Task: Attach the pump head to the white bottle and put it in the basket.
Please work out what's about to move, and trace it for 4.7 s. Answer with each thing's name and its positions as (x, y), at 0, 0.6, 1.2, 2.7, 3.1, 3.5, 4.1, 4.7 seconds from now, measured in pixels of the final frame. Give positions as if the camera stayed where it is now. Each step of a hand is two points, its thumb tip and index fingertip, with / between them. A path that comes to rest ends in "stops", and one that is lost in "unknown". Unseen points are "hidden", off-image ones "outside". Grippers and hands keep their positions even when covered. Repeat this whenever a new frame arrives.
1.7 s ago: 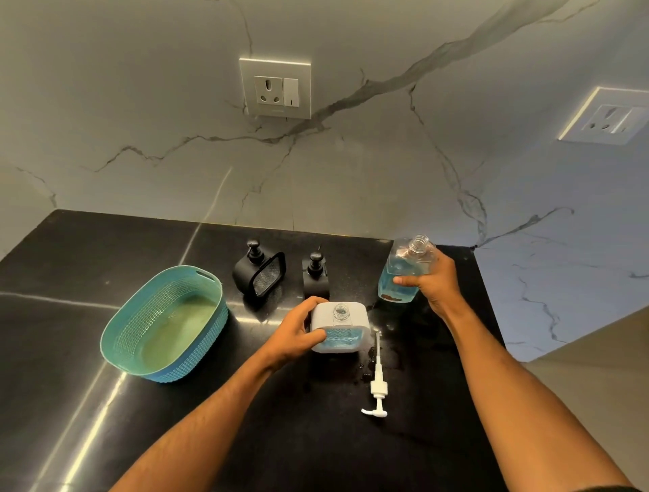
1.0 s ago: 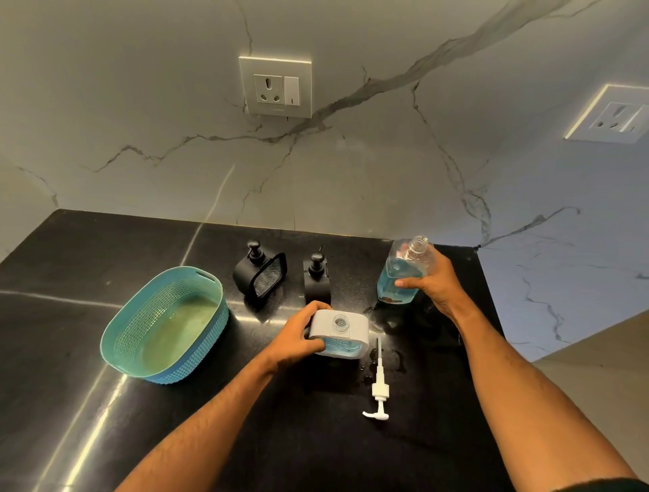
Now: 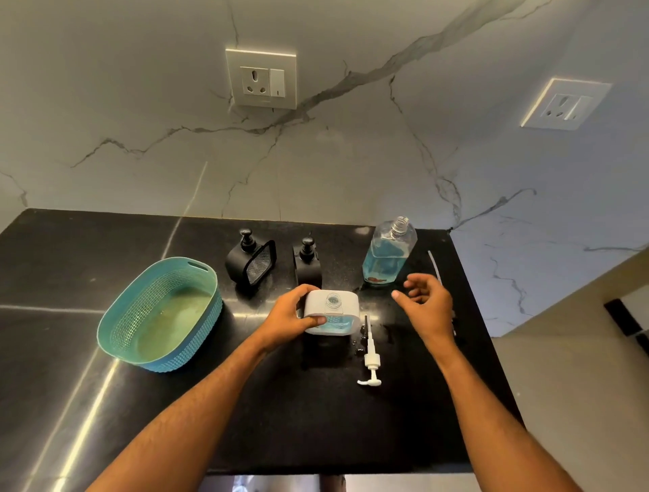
white dispenser bottle: (332, 311) (329, 323) (326, 328) stops
white pump head: (372, 360) (372, 355) (368, 314) (327, 306) stops
left hand: (324, 320)/(321, 295) (322, 330)/(319, 305) (319, 336)/(316, 308) stops
right hand: (392, 295)/(406, 280) (362, 361)/(377, 351) (360, 324)/(371, 308) (304, 322)/(327, 297) (313, 326)/(330, 281) (318, 328)/(331, 277) (315, 323)/(338, 282) (317, 324)/(325, 298)

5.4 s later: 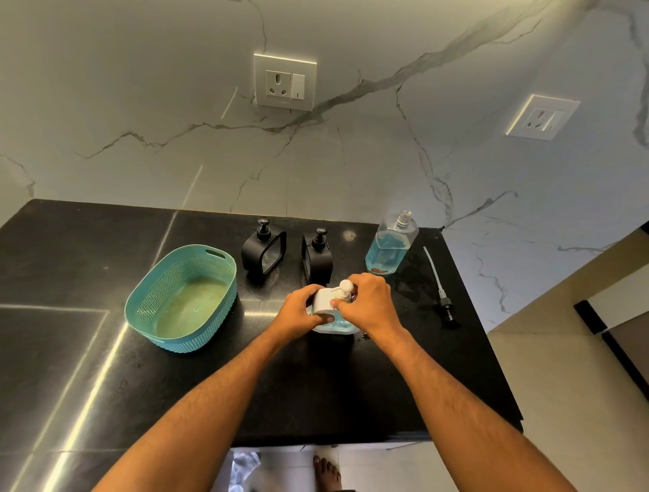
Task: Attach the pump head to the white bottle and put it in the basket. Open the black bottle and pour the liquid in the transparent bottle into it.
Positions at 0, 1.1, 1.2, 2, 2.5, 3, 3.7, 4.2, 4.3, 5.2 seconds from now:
white dispenser bottle: (335, 310) (319, 301) (306, 292) (165, 294) (168, 318) stops
white pump head: (345, 290) (326, 281) (311, 272) (160, 265) (166, 297) (164, 296) (158, 295) stops
left hand: (333, 319)/(328, 293) (300, 303)/(306, 274) (283, 293)/(291, 262) (135, 293)/(149, 261) (144, 320)/(162, 291) (145, 320)/(163, 289) (155, 256)/(159, 218) (306, 251)/(300, 224) (319, 255)/(306, 232) (324, 265)/(315, 247)
right hand: (333, 301)/(343, 289) (327, 311)/(335, 285) (311, 304)/(321, 277) (158, 306)/(178, 284) (160, 328)/(190, 313) (161, 329)/(185, 311) (195, 291)/(222, 274) (310, 254)/(328, 246) (320, 256)/(335, 244) (340, 260)/(333, 229)

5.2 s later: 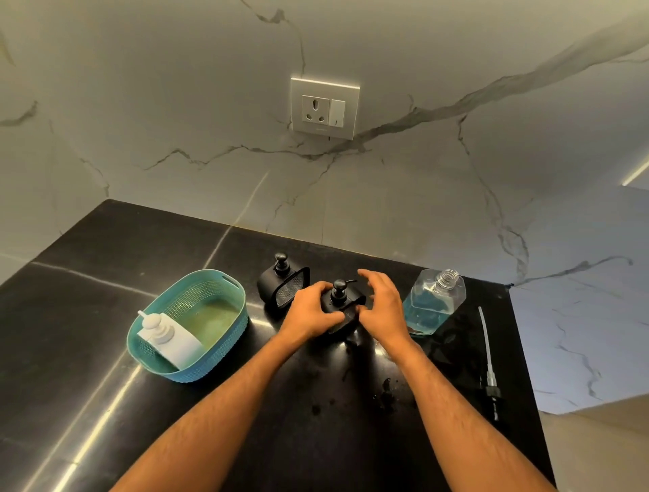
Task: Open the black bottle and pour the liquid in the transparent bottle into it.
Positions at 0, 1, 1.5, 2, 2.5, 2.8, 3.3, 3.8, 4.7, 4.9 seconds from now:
black dispenser bottle: (342, 307) (337, 372) (331, 373) (334, 374) (334, 373) (332, 372) (333, 373) (341, 361) stops
black pump head: (340, 290) (340, 355) (340, 356) (337, 357) (329, 359) (328, 357) (330, 360) (379, 354) (415, 431) (415, 430)
left hand: (340, 316)/(335, 291) (331, 389)/(336, 348) (327, 390)/(337, 353) (329, 390)/(336, 355) (327, 386)/(336, 352) (326, 385)/(335, 358) (325, 395)/(334, 356) (327, 380)/(329, 349) (347, 385)/(335, 355) (346, 387)/(335, 355)
right hand: (362, 311)/(360, 274) (350, 396)/(359, 361) (322, 368)/(344, 365) (328, 370)/(344, 361) (313, 383)/(325, 337) (311, 379)/(323, 356) (327, 372)/(327, 360) (369, 356)/(376, 343) (401, 433)/(419, 424) (400, 430)/(422, 416)

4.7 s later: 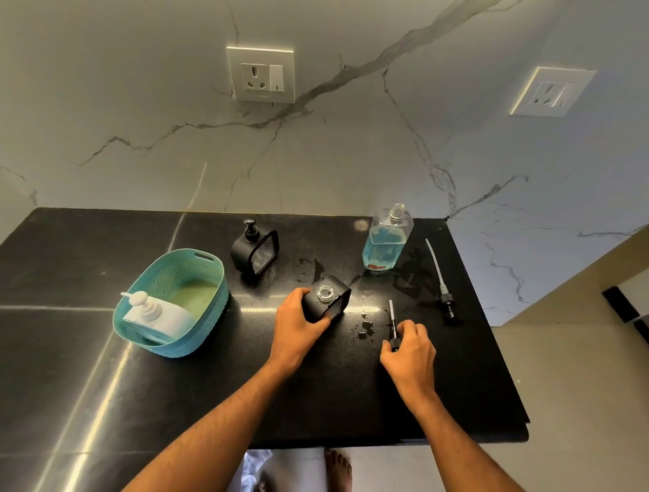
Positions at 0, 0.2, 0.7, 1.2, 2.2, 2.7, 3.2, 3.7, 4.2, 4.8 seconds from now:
transparent bottle of blue liquid: (386, 240) (386, 240) (386, 240) (389, 236) (388, 229) (368, 224) (341, 246) (345, 250) (358, 248) (360, 245)
black dispenser bottle: (326, 301) (326, 301) (324, 294) (327, 271) (316, 250) (298, 253) (290, 258) (287, 261) (292, 261) (294, 260)
left hand: (333, 316)/(318, 295) (332, 318)/(318, 295) (329, 309)/(315, 290) (330, 283)/(317, 263) (324, 262)/(310, 243) (312, 264)/(298, 247) (303, 274)/(276, 246) (304, 276)/(277, 249) (308, 275)/(281, 251) (310, 276)/(285, 251)
right hand: (384, 346)/(396, 334) (383, 344)/(397, 329) (387, 310)/(403, 295) (384, 257)/(402, 221) (370, 241)/(390, 228) (363, 238)/(382, 224) (352, 257)/(368, 231) (352, 260)/(364, 233) (361, 260)/(367, 230) (359, 260)/(367, 227)

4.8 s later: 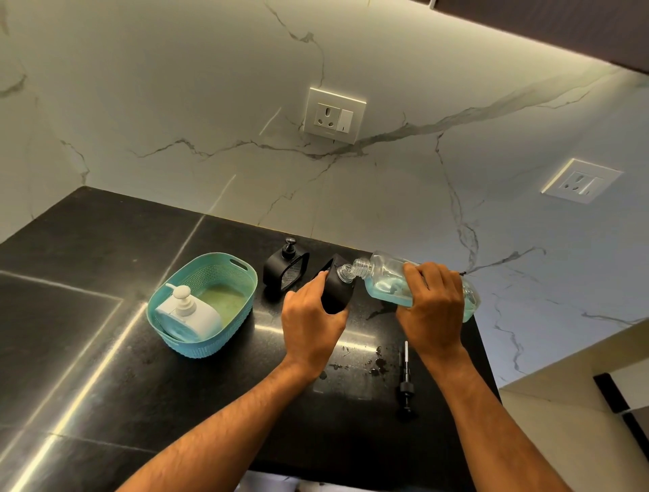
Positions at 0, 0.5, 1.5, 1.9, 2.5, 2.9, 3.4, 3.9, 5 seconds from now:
black dispenser bottle: (337, 285) (336, 285) (337, 286) (337, 286) (337, 285) (338, 286) (339, 287) (339, 287) (354, 280)
left hand: (349, 303)/(331, 275) (348, 303)/(330, 275) (349, 304)/(333, 277) (349, 304)/(331, 275) (348, 302)/(332, 275) (349, 303)/(332, 276) (349, 303)/(334, 278) (349, 304)/(334, 278) (360, 292)/(349, 265)
right hand: (395, 297)/(410, 268) (395, 298)/(410, 268) (399, 297)/(412, 268) (398, 297)/(411, 267) (399, 295)/(412, 265) (400, 296)/(413, 266) (403, 297)/(413, 266) (402, 297)/(413, 266) (402, 281)/(428, 263)

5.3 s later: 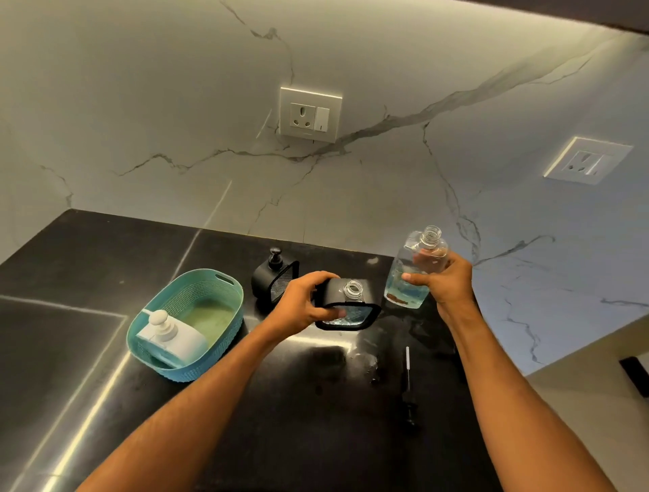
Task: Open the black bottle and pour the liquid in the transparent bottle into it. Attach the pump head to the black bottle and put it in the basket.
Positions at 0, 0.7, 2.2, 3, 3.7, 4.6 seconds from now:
transparent bottle of blue liquid: (415, 270) (398, 267) stops
black dispenser bottle: (347, 303) (349, 313) (351, 338) (348, 361) (349, 361) (340, 360)
black pump head: (409, 399) (409, 399) (409, 399) (410, 390) (401, 345) (354, 344)
left hand: (347, 312)/(341, 282) (345, 322)/(346, 297) (341, 352)/(341, 322) (338, 379)/(338, 343) (342, 374)/(342, 338) (343, 372)/(343, 339)
right hand: (403, 278)/(418, 255) (392, 280)/(398, 256) (418, 323)/(431, 307) (404, 396)/(417, 386) (392, 354)/(404, 337) (353, 354)/(349, 334)

